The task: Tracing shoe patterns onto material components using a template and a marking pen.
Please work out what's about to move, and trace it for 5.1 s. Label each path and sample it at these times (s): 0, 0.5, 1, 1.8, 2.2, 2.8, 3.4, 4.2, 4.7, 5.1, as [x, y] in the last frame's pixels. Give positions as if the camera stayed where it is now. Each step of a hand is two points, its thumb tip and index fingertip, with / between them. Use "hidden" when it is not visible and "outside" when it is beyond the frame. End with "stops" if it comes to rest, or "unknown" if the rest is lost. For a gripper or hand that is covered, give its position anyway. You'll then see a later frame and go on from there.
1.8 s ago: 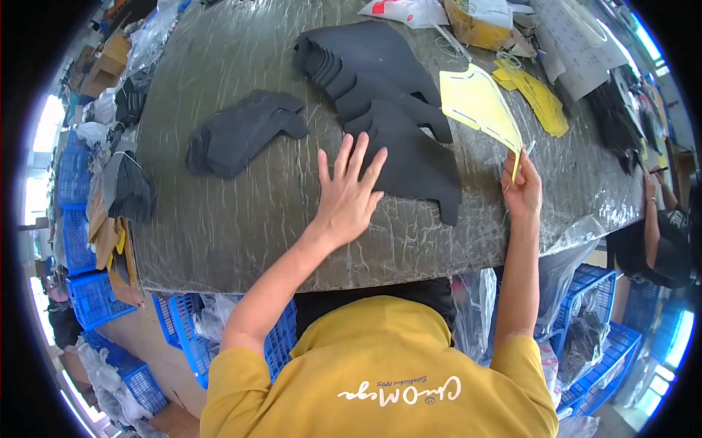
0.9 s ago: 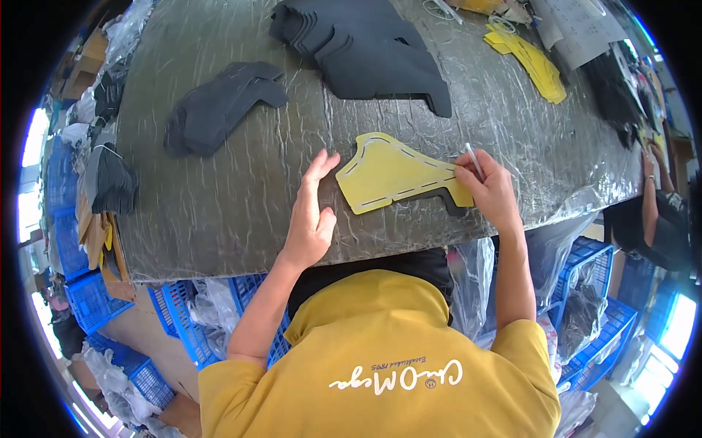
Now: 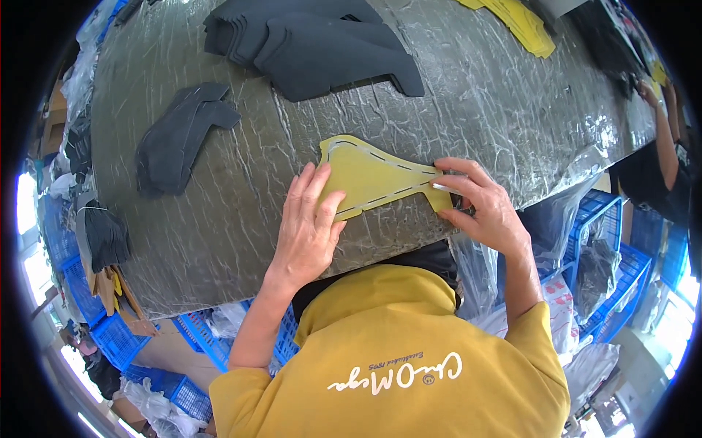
yellow slotted pattern template: [371, 177] [369, 155] [367, 153] [367, 151] [366, 151] [371, 153] [372, 149] stops
silver marking pen: [445, 188] [444, 159] [451, 155] [432, 147] [441, 156] [432, 147] [418, 160] [413, 168] [448, 152] [474, 141]
left hand: [334, 220]/[339, 190] [330, 202]/[344, 173] [336, 198]/[352, 176] [332, 200]/[358, 176] [334, 199]/[361, 176] [324, 180]/[364, 160] [329, 181]/[371, 158] [329, 182]/[375, 154] [336, 182]/[384, 153] [339, 182]/[382, 153]
right hand: [444, 212]/[437, 180] [447, 183]/[438, 152] [447, 179]/[433, 148] [432, 164]/[430, 144] [436, 167]/[433, 149] [434, 162]/[430, 142] [391, 168]/[390, 168] [394, 170]/[391, 166] [429, 152]/[430, 150] [457, 139]/[457, 138]

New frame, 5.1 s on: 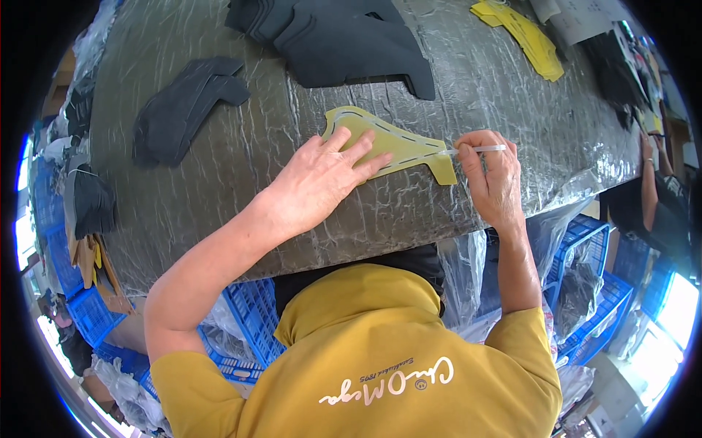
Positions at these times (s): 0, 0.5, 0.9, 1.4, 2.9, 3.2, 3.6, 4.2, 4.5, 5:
yellow slotted pattern template: [381, 146] [373, 142] [354, 142] [357, 140] [367, 140] [365, 140] [365, 143] [369, 144] [369, 142] [451, 61]
silver marking pen: [478, 149] [444, 132] [354, 128] [361, 113] [405, 110] [420, 120] [446, 133] [470, 140] [449, 125] [522, 115]
left hand: [340, 174]/[386, 150] [353, 185]/[381, 152] [368, 186]/[377, 158] [375, 187]/[381, 158] [360, 189]/[383, 154] [354, 186]/[381, 154] [348, 185]/[380, 154] [341, 184]/[380, 152] [342, 182]/[379, 151] [323, 168]/[315, 129]
right hand: [462, 145]/[462, 144] [431, 129]/[427, 123] [344, 133]/[344, 134] [350, 117]/[354, 120] [392, 109]/[392, 111] [407, 118]/[406, 120] [430, 130]/[430, 132] [460, 136]/[459, 138] [451, 135]/[452, 130] [504, 117]/[497, 113]

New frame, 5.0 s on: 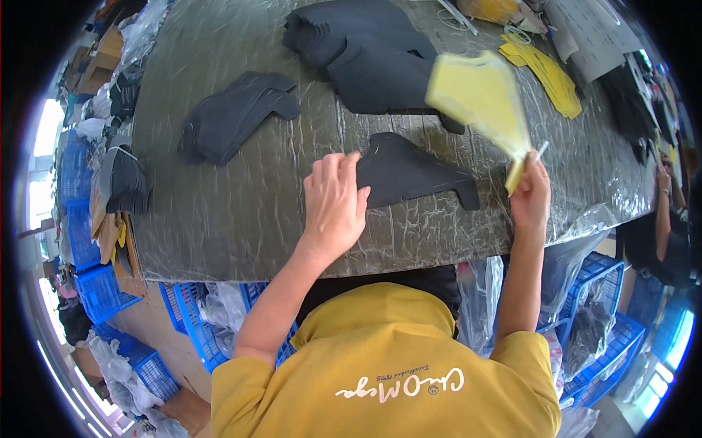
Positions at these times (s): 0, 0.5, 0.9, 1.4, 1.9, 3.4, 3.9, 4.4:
yellow slotted pattern template: [480, 101] [500, 105] [491, 106] [444, 136] [411, 192] [402, 192] [403, 188] [408, 187]
silver marking pen: [541, 152] [546, 155] [543, 152] [527, 157] [479, 193] [468, 211] [465, 212] [470, 207]
black shoe upper piece: [408, 173] [299, 138] [233, 118] stops
black shoe upper piece: [389, 81] [389, 81] [389, 81] [410, 197] hidden hidden hidden hidden
left hand: [361, 188]/[358, 151] [260, 168]/[244, 152] [281, 126]/[276, 98] [359, 221]/[371, 184] [371, 225]/[386, 197] [364, 232]/[389, 211] [365, 227]/[393, 204] [367, 213]/[401, 198]
right hand: [525, 153]/[519, 150] [538, 159]/[528, 149] [533, 157]/[524, 146] [509, 164]/[504, 157] [467, 205]/[469, 195] [465, 227]/[458, 199] stops

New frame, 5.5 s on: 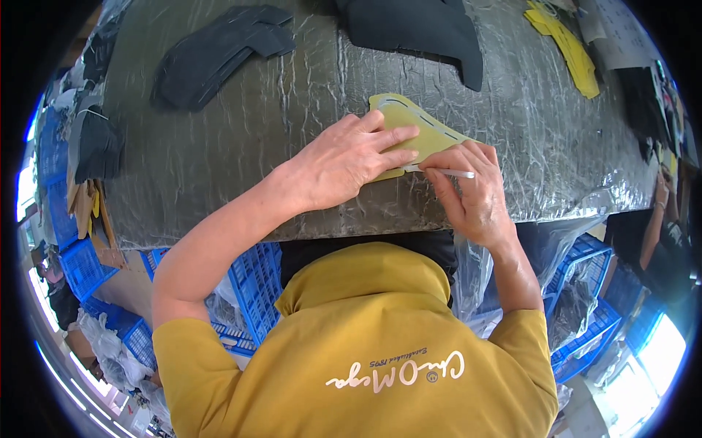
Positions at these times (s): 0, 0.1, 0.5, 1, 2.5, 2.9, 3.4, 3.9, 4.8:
yellow slotted pattern template: [419, 138] [415, 135] [421, 141] [415, 138] [397, 130] [396, 130] [397, 131] [400, 133] [403, 136]
silver marking pen: [450, 172] [462, 169] [494, 165] [513, 160] [413, 94] [420, 90] [436, 98] [464, 120] [498, 150]
left hand: [373, 162]/[410, 152] [371, 163]/[409, 151] [368, 170]/[406, 153] [380, 176]/[430, 157] [406, 186]/[431, 158] [404, 186]/[433, 158] [398, 186]/[431, 159] [386, 182]/[427, 158] [376, 178]/[427, 157]
right hand: [428, 171]/[430, 165] [441, 167]/[443, 163] [474, 160]/[477, 158] [497, 154]/[496, 153] [396, 103]/[398, 100] [403, 95]/[406, 94] [418, 97]/[420, 96] [447, 115]/[450, 114] [484, 142]/[485, 142]

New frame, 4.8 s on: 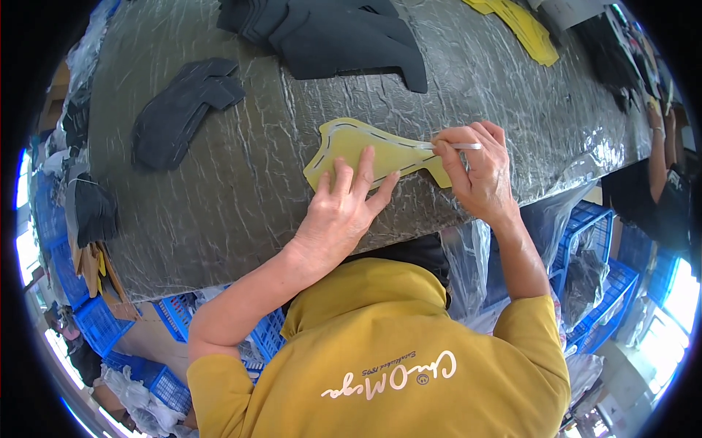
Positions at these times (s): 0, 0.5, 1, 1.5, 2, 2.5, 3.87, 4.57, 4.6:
yellow slotted pattern template: [364, 154] [366, 155] [368, 154] [530, 79] [490, 62] [470, 67] [366, 170] [366, 166] [366, 164]
silver marking pen: [456, 147] [475, 146] [453, 146] [523, 114] [521, 114] [516, 115] [440, 177] stops
black shoe upper piece: hidden hidden hidden [376, 155] [182, 120] stops
black shoe upper piece: [348, 44] [348, 44] [348, 44] [348, 44] [348, 44] [348, 44] [373, 138] hidden hidden
left hand: [347, 199]/[390, 170] [343, 198]/[392, 170] [350, 198]/[391, 169] [329, 184]/[315, 154] [153, 161]/[136, 150] [319, 122]/[324, 85] [333, 210]/[329, 172] [327, 207]/[334, 172] [328, 205]/[335, 171]
right hand: [440, 142]/[441, 142] [464, 138]/[462, 138] [440, 153]/[439, 140] [518, 122]/[508, 120] [515, 125]/[507, 117] [508, 122]/[503, 115] [430, 194]/[435, 167] [439, 204]/[434, 173] [440, 201]/[435, 169]

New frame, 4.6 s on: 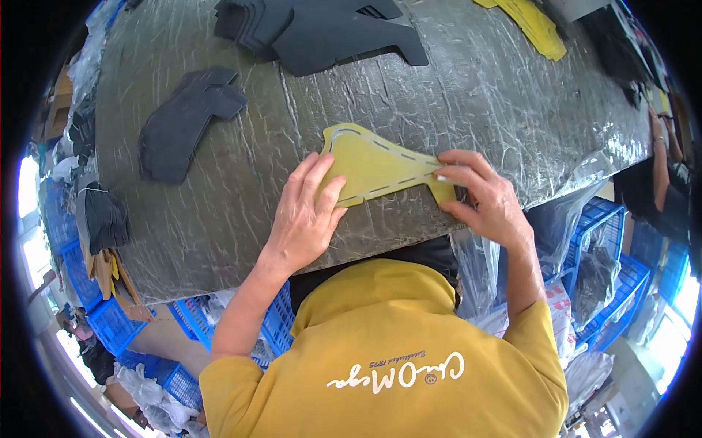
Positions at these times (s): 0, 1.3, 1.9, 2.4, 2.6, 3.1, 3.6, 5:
yellow slotted pattern template: [372, 166] [374, 150] [372, 147] [382, 145] [381, 146] [380, 138] [379, 143] [376, 145]
silver marking pen: [448, 180] [451, 178] [449, 174] [462, 156] [458, 150] [377, 184] [413, 168] [489, 129]
left hand: [335, 208]/[341, 175] [334, 195]/[364, 178] [348, 190]/[365, 170] [345, 174]/[379, 151] [345, 172]/[381, 153] [354, 175]/[387, 159] [350, 172]/[393, 158] [361, 177]/[407, 156]
right hand: [447, 203]/[442, 171] [450, 185]/[434, 165] [452, 185]/[433, 162] [452, 171]/[439, 154] [423, 161]/[422, 156] [361, 188]/[359, 183] [394, 170]/[394, 169] [478, 122]/[472, 120]

